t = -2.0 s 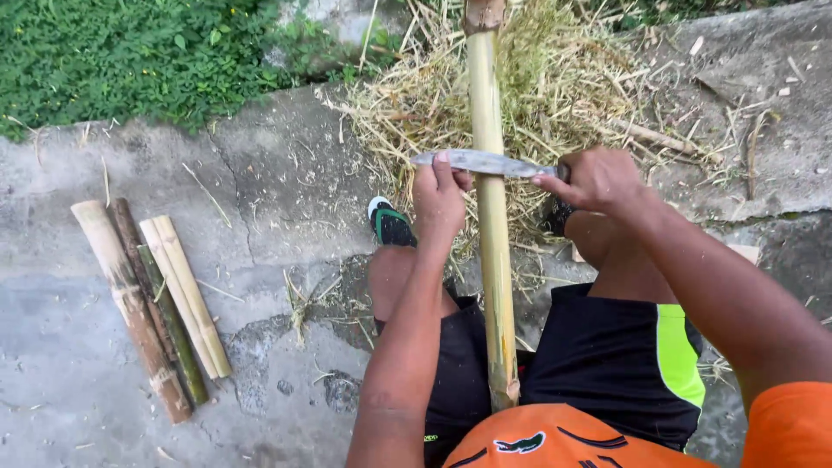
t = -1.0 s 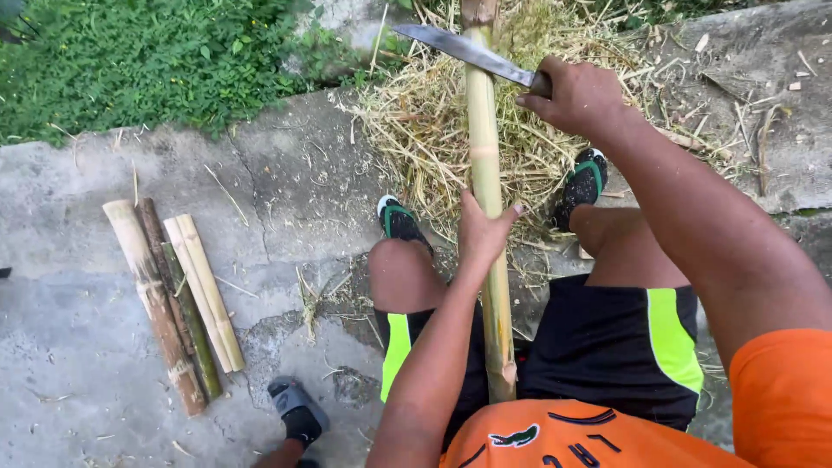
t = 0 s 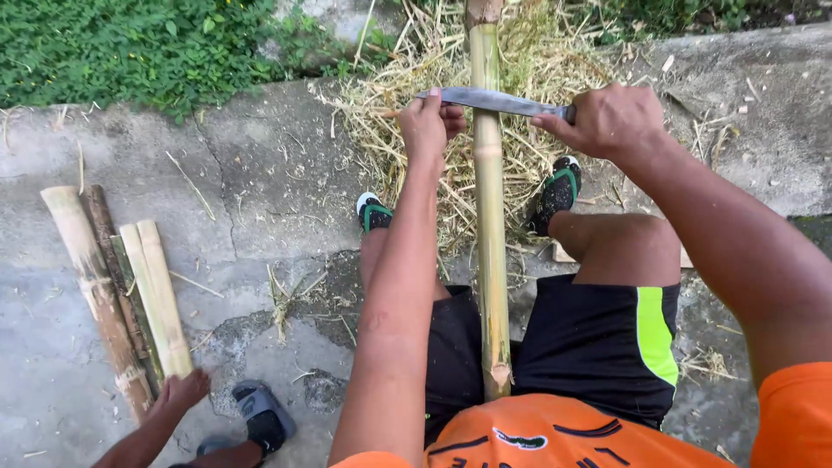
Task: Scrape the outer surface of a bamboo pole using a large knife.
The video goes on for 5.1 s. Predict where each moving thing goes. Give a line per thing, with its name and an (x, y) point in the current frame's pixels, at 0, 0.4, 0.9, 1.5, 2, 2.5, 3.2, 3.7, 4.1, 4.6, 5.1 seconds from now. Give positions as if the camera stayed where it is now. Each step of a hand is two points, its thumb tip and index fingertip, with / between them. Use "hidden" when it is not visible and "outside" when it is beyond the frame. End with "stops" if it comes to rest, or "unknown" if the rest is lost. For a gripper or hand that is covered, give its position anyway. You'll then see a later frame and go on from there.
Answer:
large steel knife: (510, 104) (507, 116) (508, 107) (503, 115) (500, 59) (510, 162) (488, 27) (498, 182) (505, 167) (510, 106) (510, 119)
left hand: (431, 90)/(448, 98) (429, 109)/(449, 112) (435, 99)/(453, 103) (427, 113)/(445, 117) (423, 58)/(442, 60) (440, 148)/(455, 151) (443, 40)/(448, 60) (512, 196)/(504, 193) (434, 148)/(449, 160) (434, 99)/(449, 110) (431, 101)/(450, 105)
right hand: (536, 126)/(592, 142) (545, 150)/(606, 163) (548, 125)/(602, 135) (538, 135)/(599, 150) (532, 75)/(597, 85) (552, 175)/(609, 183) (525, 56)/(575, 75) (529, 200)/(576, 198) (541, 189)/(588, 190) (543, 130)/(594, 141) (550, 140)/(601, 149)

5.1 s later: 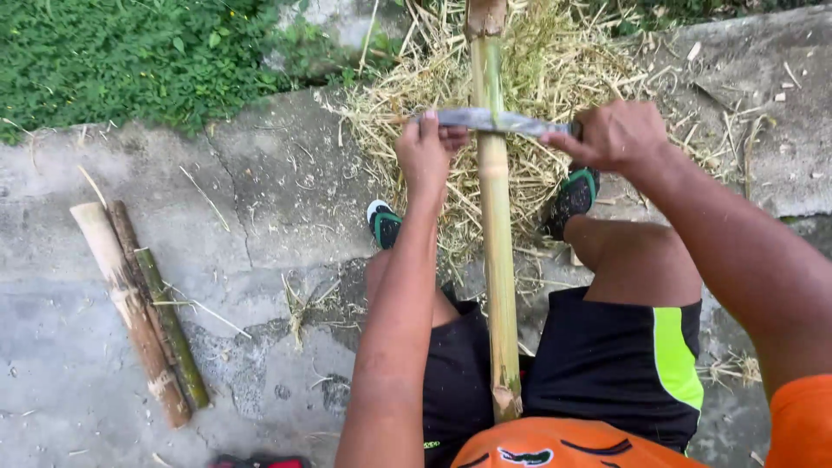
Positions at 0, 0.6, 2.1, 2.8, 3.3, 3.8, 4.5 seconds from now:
large steel knife: (507, 122) (496, 100) (507, 81) (524, 134) (512, 31) (522, 119) (515, 142)
left hand: (425, 106)/(445, 110) (414, 89)/(436, 96) (426, 83)/(444, 83) (443, 143)/(461, 142) (431, 27)/(452, 29) (446, 131)/(463, 127) (437, 137)/(459, 137)
right hand: (549, 142)/(603, 149) (533, 122)/(592, 138) (554, 98)/(619, 104) (559, 149)/(637, 156) (553, 54)/(628, 60) (560, 135)/(636, 137) (563, 143)/(627, 155)

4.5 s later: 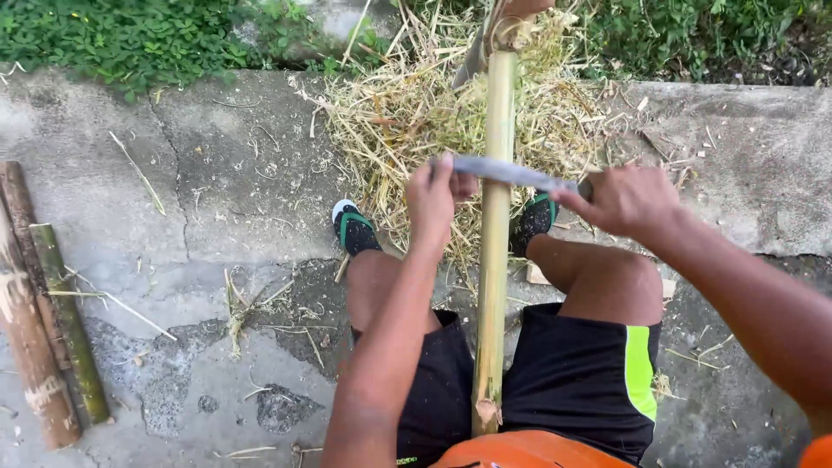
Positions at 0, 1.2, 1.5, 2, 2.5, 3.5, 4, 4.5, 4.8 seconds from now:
large steel knife: (517, 174) (530, 115) (525, 72) (502, 100) (489, 178) (509, 168) (497, 119) (502, 135) (514, 177)
left hand: (445, 157)/(465, 161) (453, 122)/(468, 127) (448, 80)/(464, 87) (519, 191)/(465, 167) (514, 240)/(492, 236) (443, 141)/(456, 152) (429, 90)/(446, 100) (429, 110)/(441, 117) (445, 158)/(462, 164)
right hand: (561, 181)/(613, 200) (563, 130)/(644, 135) (566, 81)/(638, 77) (530, 133)/(574, 168) (522, 190)/(567, 208) (538, 198)/(578, 218) (523, 150)/(568, 171) (531, 158)/(574, 187) (550, 200)/(593, 217)

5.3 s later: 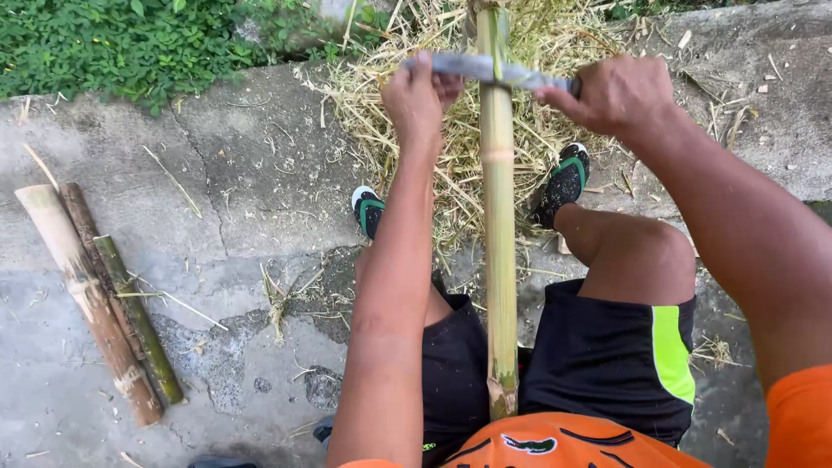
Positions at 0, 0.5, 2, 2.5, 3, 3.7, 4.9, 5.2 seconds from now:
large steel knife: (503, 73) (501, 92) (521, 65) outside (522, 113) (520, 121) (528, 94) (504, 26)
long scraped bamboo pole: (499, 199) (499, 199) (499, 199) (499, 199) (500, 208) (496, 175) stops
left hand: (420, 57)/(438, 60) (421, 72)/(441, 79) (434, 64)/(454, 68) outside/(438, 10) (529, 206)/(522, 208) (439, 103)/(459, 111) (447, 85)/(467, 94) (423, 16)/(445, 25)
right hand: (543, 105)/(603, 119) (539, 117)/(594, 139) (559, 86)/(632, 104) (522, 31)/(571, 63) (553, 160)/(587, 159) (557, 143)/(615, 155) (566, 113)/(628, 125) (547, 47)/(615, 61)

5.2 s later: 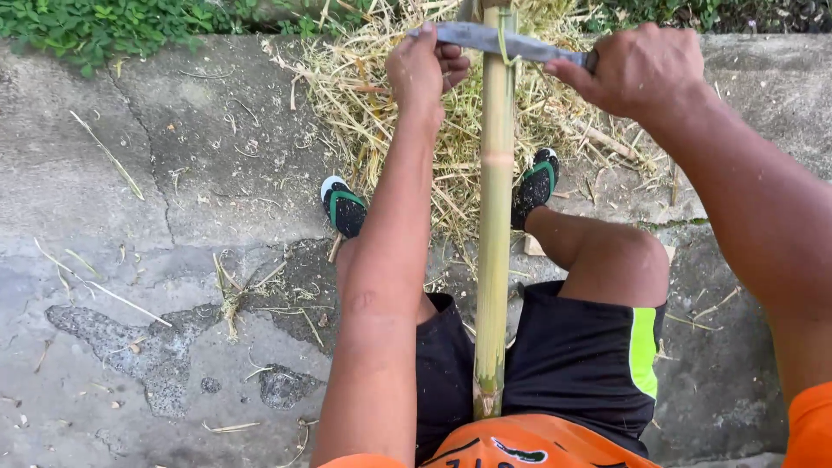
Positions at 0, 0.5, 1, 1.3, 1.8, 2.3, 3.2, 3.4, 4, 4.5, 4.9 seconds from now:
large steel knife: (514, 45) (514, 159) (500, 66) outside (509, 151) (502, 55) (505, 86) (499, 32) (523, 96) (499, 31) (503, 15)
left hand: (427, 24)/(450, 37) (441, 133)/(459, 145) (413, 40)/(432, 46) outside (456, 126)/(470, 136) (431, 10)/(447, 19) (433, 53)/(450, 64) (431, 2)/(447, 13) (444, 84)/(463, 90) outside/(455, 6) (514, 180)/(464, 143)
right hand: (557, 74)/(620, 93) (547, 185)/(594, 205) (538, 94)/(589, 115) (540, 40)/(583, 59) (545, 181)/(573, 191) (531, 87)/(566, 113) (544, 114)/(586, 131) (537, 74)/(580, 101) (562, 128)/(617, 152) (543, 71)/(580, 103) (535, 61)/(567, 101)

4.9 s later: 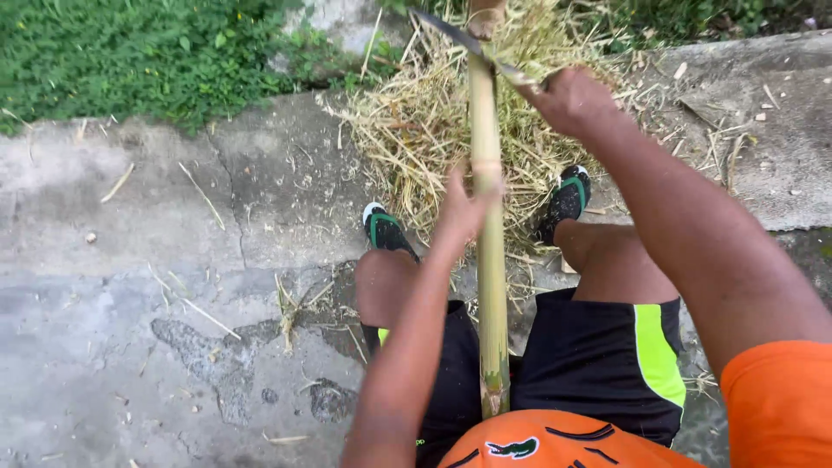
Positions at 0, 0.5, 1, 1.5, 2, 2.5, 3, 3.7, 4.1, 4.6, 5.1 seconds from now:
large steel knife: (484, 52) (508, 119) (497, 155) (519, 163) (514, 138) (486, 83) (476, 30) (517, 90) (502, 36) (517, 142) (492, 40)
left hand: (502, 184)/(462, 159) (517, 236)/(495, 227) (512, 239)/(501, 218) (454, 144)/(464, 156) (440, 121)/(458, 125) (408, 63)/(425, 68) (400, 18)/(420, 26) (439, 81)/(459, 86) (427, 28)/(447, 38) (443, 134)/(462, 137) (414, 22)/(435, 29)
right hand: (514, 84)/(553, 116) (548, 141)/(601, 149) (531, 177)/(580, 180) (556, 200)/(591, 197) (551, 160)/(597, 173) (517, 106)/(567, 123) (512, 61)/(553, 76) (552, 112)/(606, 126) (536, 71)/(588, 89) (555, 159)/(606, 169) (532, 63)/(582, 79)

